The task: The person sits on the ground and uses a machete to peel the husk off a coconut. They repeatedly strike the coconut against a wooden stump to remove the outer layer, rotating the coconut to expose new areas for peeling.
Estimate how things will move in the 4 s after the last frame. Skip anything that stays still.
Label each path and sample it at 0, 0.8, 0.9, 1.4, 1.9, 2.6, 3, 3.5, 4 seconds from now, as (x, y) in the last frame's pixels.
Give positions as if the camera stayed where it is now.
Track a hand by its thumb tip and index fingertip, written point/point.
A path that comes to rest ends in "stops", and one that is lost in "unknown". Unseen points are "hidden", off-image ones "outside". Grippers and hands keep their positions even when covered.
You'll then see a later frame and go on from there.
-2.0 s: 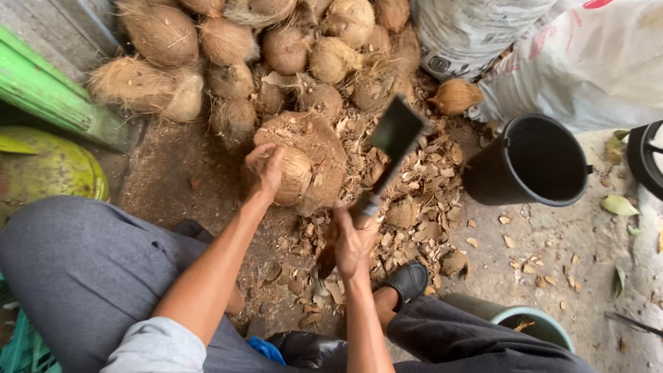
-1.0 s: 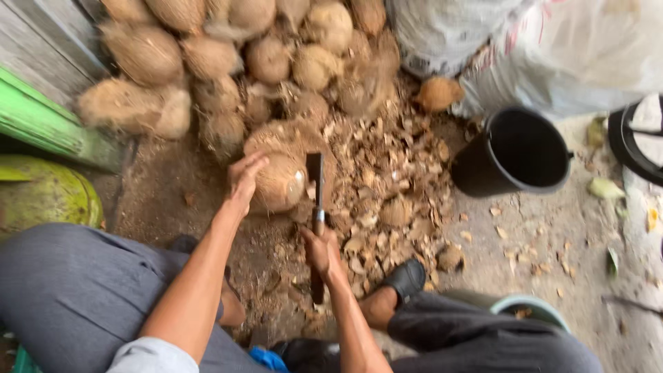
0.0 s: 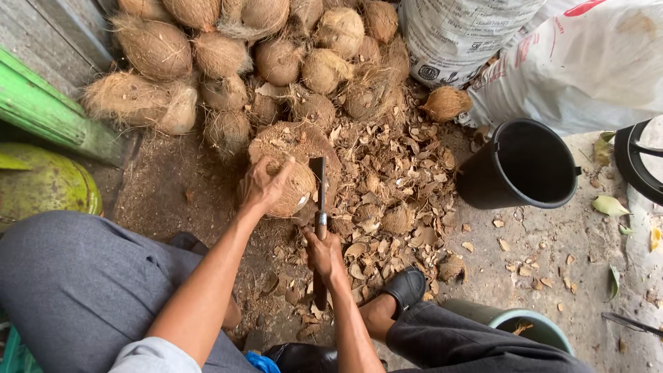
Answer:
machete with wooden handle: (321, 212) (342, 214) (326, 218) (341, 207) (342, 209) (329, 218) (324, 215) (344, 205) (315, 220)
partly shelled coconut: (286, 189) (283, 186) (281, 190) (284, 184) (286, 191) (282, 192) (282, 189) (285, 186) (273, 193)
left hand: (288, 161)/(264, 156) (277, 150)/(264, 164) (277, 150)/(265, 163) (287, 156)/(267, 162) (284, 159)/(277, 173) (278, 156)/(273, 172) (278, 157)/(265, 184) (281, 157)/(275, 175) (269, 164)/(269, 172)
right hand: (309, 232)/(312, 245) (319, 229)/(316, 239) (310, 228)/(316, 244) (317, 223)/(315, 234) (319, 222)/(318, 234) (310, 235)/(315, 247) (306, 232)/(309, 245) (317, 224)/(319, 242) (299, 241)/(304, 250)

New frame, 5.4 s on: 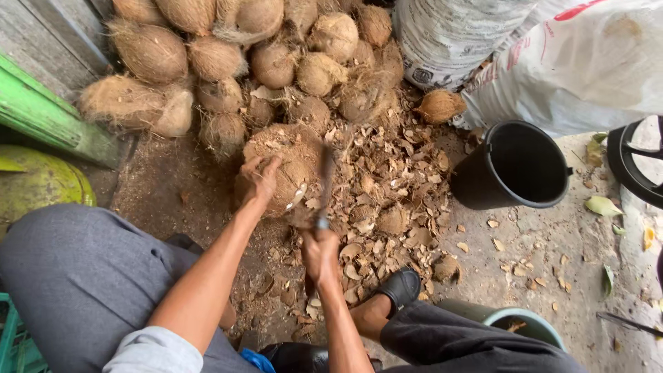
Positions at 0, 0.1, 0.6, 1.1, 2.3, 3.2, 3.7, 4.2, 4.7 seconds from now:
machete with wooden handle: (322, 216) (324, 216) (313, 214) (362, 213) (332, 215) (325, 220) (316, 216) (323, 220) (309, 217)
left hand: (278, 161)/(276, 162) (279, 161)/(276, 163) (286, 162)/(277, 165) (279, 156)/(275, 173) (282, 165)/(279, 169) (284, 164)/(280, 172) (276, 166)/(246, 177) (268, 162)/(258, 167) (271, 164)/(263, 167)
right hand: (311, 228)/(313, 244) (308, 226)/(312, 243) (304, 228)/(302, 241) (328, 221)/(326, 237) (313, 228)/(310, 238) (313, 229)/(309, 245) (299, 241)/(304, 249) (304, 235)/(307, 250) (303, 236)/(306, 249)

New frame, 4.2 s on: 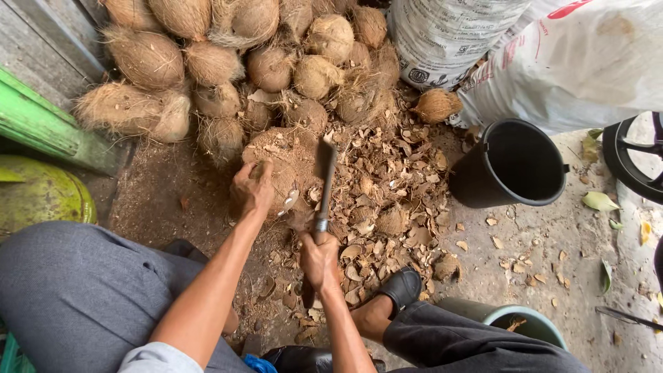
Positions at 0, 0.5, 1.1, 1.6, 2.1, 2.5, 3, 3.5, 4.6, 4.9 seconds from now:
machete with wooden handle: (322, 218) (308, 215) (332, 212) (311, 220) (353, 197) (351, 204) (364, 204) (368, 201) (321, 216) (333, 205)
partly shelled coconut: (269, 189) (272, 188) (274, 191) (269, 193) (278, 182) stops
left hand: (266, 160)/(256, 165) (269, 162)/(260, 165) (272, 161)/(263, 167) (266, 163)/(257, 162) (274, 156)/(260, 158) (282, 152)/(266, 155) (283, 154)/(269, 159) (280, 154)/(275, 164) (285, 154)/(282, 162) (284, 157)/(278, 168)
right hand: (303, 233)/(306, 248) (302, 234)/(305, 247) (311, 221)/(309, 237) (299, 237)/(307, 247) (329, 215)/(331, 233) (326, 219)/(325, 237) (327, 219)/(326, 234) (343, 207)/(344, 226) (305, 229)/(301, 236) (314, 227)/(314, 238)

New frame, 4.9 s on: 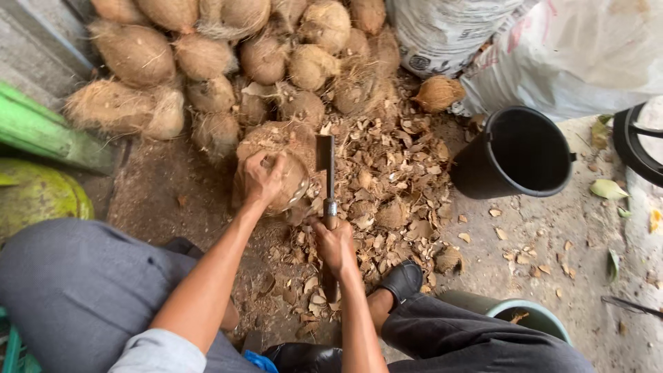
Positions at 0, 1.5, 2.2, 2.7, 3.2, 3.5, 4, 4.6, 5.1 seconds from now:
machete with wooden handle: (330, 201) (326, 213) (330, 222) (336, 210) (330, 213) (305, 223) (314, 214) (324, 209) (345, 210)
partly shelled coconut: (279, 182) (284, 183) (284, 198) (284, 187) (282, 184) (265, 195) (275, 193) (280, 194) (280, 187)
left hand: (280, 154)/(275, 164) (288, 159)/(280, 158) (281, 165)/(278, 166) (285, 164)/(280, 167) (282, 167)/(274, 171) (255, 166)/(252, 174) (280, 170)/(268, 170) (280, 157)/(271, 163) (277, 152)/(271, 166)
right hand: (312, 224)/(312, 235) (314, 228)/(318, 242) (315, 228)/(316, 243) (318, 226)/(325, 240) (311, 236)/(314, 250) (294, 244)/(297, 252) (296, 234)/(305, 248) (311, 220)/(313, 230) (327, 226)/(329, 233)

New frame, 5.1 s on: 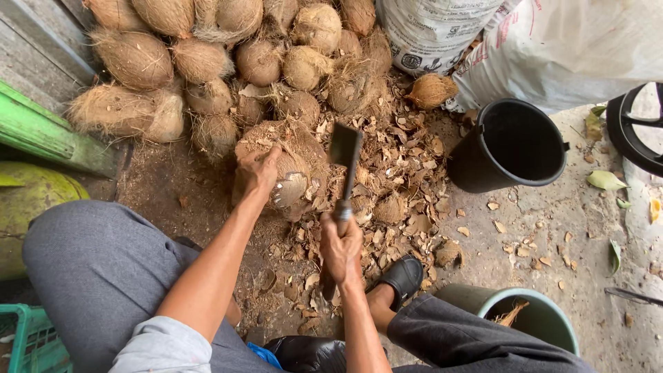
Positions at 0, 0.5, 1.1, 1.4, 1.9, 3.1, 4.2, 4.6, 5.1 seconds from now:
machete with wooden handle: (344, 202) (362, 202) (330, 207) (341, 207) (335, 207) (330, 208) (315, 220) (315, 220) (333, 212)
left hand: (276, 147)/(270, 161) (280, 153)/(278, 166) (286, 145)/(283, 157) (290, 148)/(283, 164) (298, 151)/(286, 163) (285, 151)/(276, 158) (274, 155)/(264, 157) (277, 154)/(269, 155) (278, 154)/(272, 156)
right hand: (326, 218)/(328, 225) (329, 214)/(329, 230) (316, 216)/(318, 230) (324, 214)/(323, 230) (319, 217)/(316, 228) (312, 218)/(321, 240) (301, 230)/(308, 248) (304, 228)/(308, 241) (308, 222)/(311, 238)

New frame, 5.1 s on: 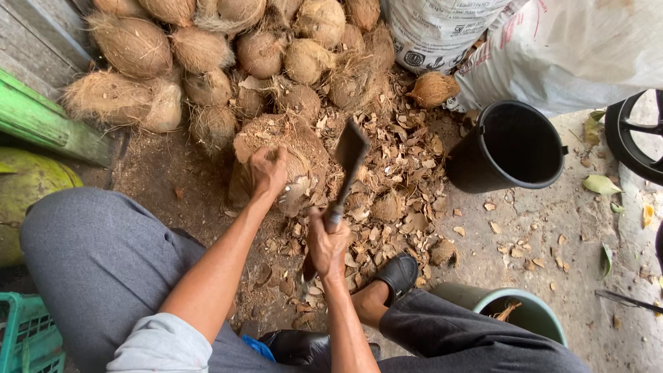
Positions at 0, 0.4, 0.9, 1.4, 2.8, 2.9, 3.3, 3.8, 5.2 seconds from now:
machete with wooden handle: (337, 208) (344, 201) (324, 211) (309, 210) (310, 212) (311, 214) (321, 213) (323, 205) (314, 210)
partly shelled coconut: (284, 180) (285, 179) (271, 186) (266, 187) (275, 181) (275, 183) (274, 187) (271, 179) (268, 182)
left hand: (283, 150)/(276, 153) (283, 151)/(281, 162) (272, 155)/(258, 166) (267, 165)/(258, 165) (265, 153)/(262, 167) (267, 156)/(263, 167) (264, 155)/(262, 167) (264, 151)/(255, 169) (257, 156)/(256, 168)
right hand: (312, 217)/(315, 233) (317, 218)/(318, 234) (306, 230)/(310, 241) (297, 227)/(301, 235) (300, 218)/(302, 233) (308, 222)/(305, 232) (308, 222)/(311, 236) (303, 219)/(305, 233) (299, 224)/(301, 236)

